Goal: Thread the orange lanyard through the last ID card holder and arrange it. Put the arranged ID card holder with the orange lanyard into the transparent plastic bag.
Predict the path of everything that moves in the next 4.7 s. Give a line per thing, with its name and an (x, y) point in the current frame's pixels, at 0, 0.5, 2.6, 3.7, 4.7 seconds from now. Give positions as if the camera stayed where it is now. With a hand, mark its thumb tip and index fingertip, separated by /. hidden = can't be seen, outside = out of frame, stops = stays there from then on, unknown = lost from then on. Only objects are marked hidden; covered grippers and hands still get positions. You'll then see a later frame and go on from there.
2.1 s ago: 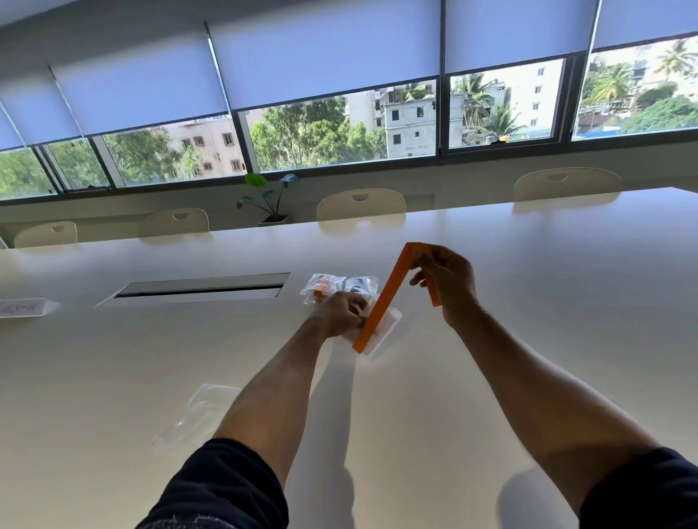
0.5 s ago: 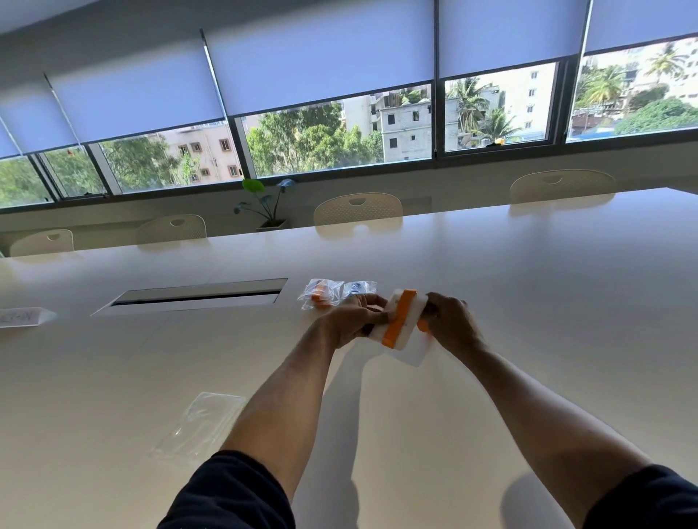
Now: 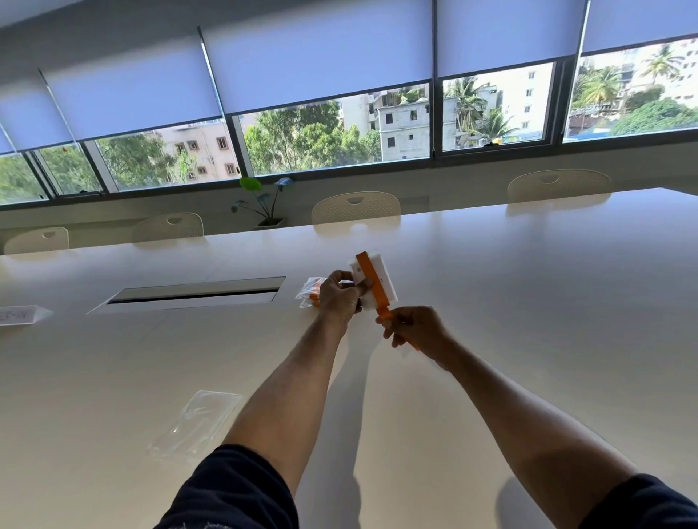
ID card holder with orange lanyard: (374, 282) (382, 299) (383, 339) (398, 327) (396, 328)
transparent plastic bag: (197, 425) (197, 425) (259, 393) (347, 349) (359, 346)
left hand: (369, 282)/(357, 279) (382, 298)/(371, 292) (259, 379)/(271, 373) (358, 338)/(336, 336) (363, 338)/(365, 342)
right hand: (386, 324)/(381, 323) (392, 298)/(391, 307) (403, 330)/(406, 328) (418, 326)/(423, 326) (416, 326)/(424, 324)

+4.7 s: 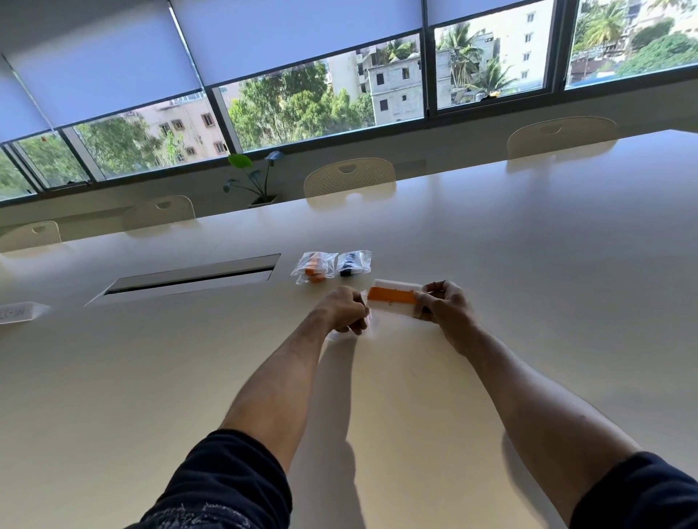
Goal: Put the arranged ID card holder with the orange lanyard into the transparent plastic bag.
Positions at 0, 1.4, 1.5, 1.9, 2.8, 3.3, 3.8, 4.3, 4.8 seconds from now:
ID card holder with orange lanyard: (395, 298) hidden hidden (377, 271) (348, 244) (345, 252) stops
transparent plastic bag: (356, 320) (401, 312) (396, 305) (377, 271) (349, 241) (345, 250) (350, 253) stops
left hand: (361, 311)/(363, 314) (387, 293)/(384, 299) (380, 290)/(379, 297) (341, 269)/(343, 277) (344, 242)/(336, 237) (342, 253)/(342, 250) (340, 269)/(338, 270) (333, 253)/(331, 241) (312, 249)/(302, 253)
right hand: (415, 294)/(423, 292) (396, 296)/(388, 281) (394, 289)/(383, 285) (408, 267)/(401, 258) (369, 253)/(357, 246) (357, 251)/(349, 253) (363, 269)/(352, 265) (350, 244)/(359, 233) (357, 243)/(375, 249)

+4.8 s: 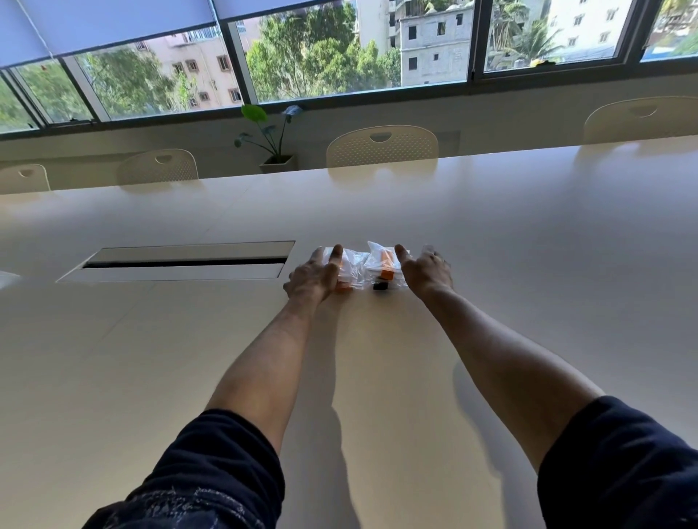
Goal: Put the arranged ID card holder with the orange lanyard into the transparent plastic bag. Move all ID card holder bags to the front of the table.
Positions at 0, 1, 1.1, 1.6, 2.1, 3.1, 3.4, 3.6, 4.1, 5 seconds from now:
ID card holder with orange lanyard: (386, 263) (382, 274) (383, 274) (357, 291) (304, 300) (126, 385) (35, 408) (7, 400) outside outside
transparent plastic bag: (385, 262) (384, 273) (387, 273) (358, 290) (305, 299) (128, 382) (38, 406) (10, 396) outside outside
bagged ID holder with orange lanyard: (347, 268) (345, 276) (347, 277) (318, 298) (246, 308) (88, 387) outside outside outside outside
bagged ID holder with dark lanyard: (382, 284) (376, 306) (377, 310) (347, 332) (288, 341) (82, 445) outside outside outside outside
left hand: (339, 249)/(325, 249) (345, 284)/(340, 276) (343, 285)/(341, 275) (306, 288)/(318, 290) (236, 298)/(248, 292) (75, 372)/(80, 343) outside outside outside outside
right hand: (399, 247)/(420, 254) (380, 286)/(380, 280) (385, 288)/(383, 278) (363, 301)/(355, 289) (302, 306)/(320, 284) (109, 368)/(123, 359) (13, 403)/(36, 383) outside/(10, 374) outside outside

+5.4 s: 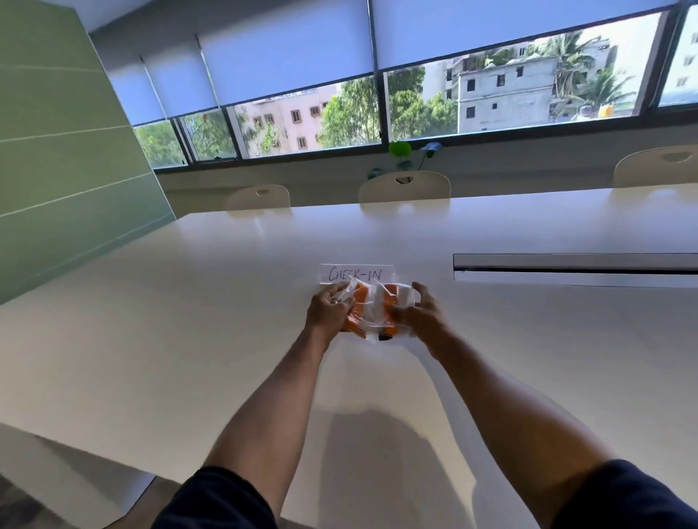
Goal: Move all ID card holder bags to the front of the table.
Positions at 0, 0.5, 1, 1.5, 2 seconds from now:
ID card holder with orange lanyard: (392, 307) (378, 298) (364, 292) (354, 288) (355, 289)
transparent plastic bag: (393, 305) (377, 297) (365, 291) (354, 288) (354, 288)
bagged ID holder with orange lanyard: (358, 308) (338, 294) (331, 293) stops
bagged ID holder with dark lanyard: (386, 335) (374, 323) (365, 313) hidden hidden
left hand: (352, 296)/(349, 284) (325, 285)/(325, 276) (321, 286)/(321, 275) (330, 304)/(327, 283) (333, 306)/(325, 284)
right hand: (390, 310)/(403, 287) (374, 299)/(384, 287) (364, 289)/(381, 274) (345, 302)/(355, 287) (344, 302)/(358, 284)

